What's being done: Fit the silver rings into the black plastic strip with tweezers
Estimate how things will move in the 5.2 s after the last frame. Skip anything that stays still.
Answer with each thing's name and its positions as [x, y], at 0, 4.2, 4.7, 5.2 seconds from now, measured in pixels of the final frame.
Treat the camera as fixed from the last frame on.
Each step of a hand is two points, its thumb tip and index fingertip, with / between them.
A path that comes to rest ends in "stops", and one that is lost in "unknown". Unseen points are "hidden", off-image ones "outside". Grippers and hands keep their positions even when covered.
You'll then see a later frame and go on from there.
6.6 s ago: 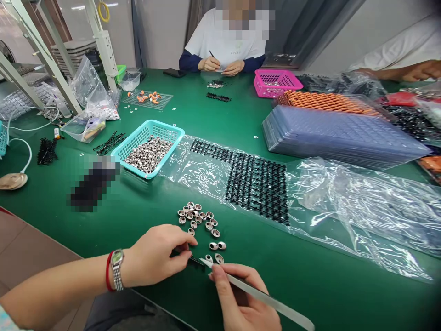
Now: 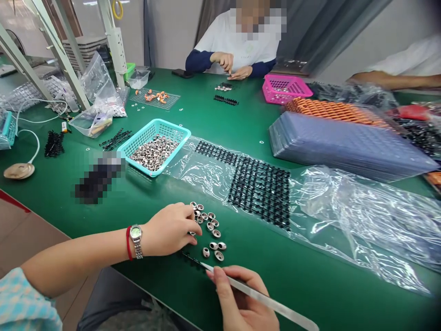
silver oval ring: hidden [194, 282] [188, 259] [189, 215]
left hand: [195, 238]/[196, 237] [204, 297]/[204, 281] [194, 262]/[191, 253] [188, 217]/[189, 215]

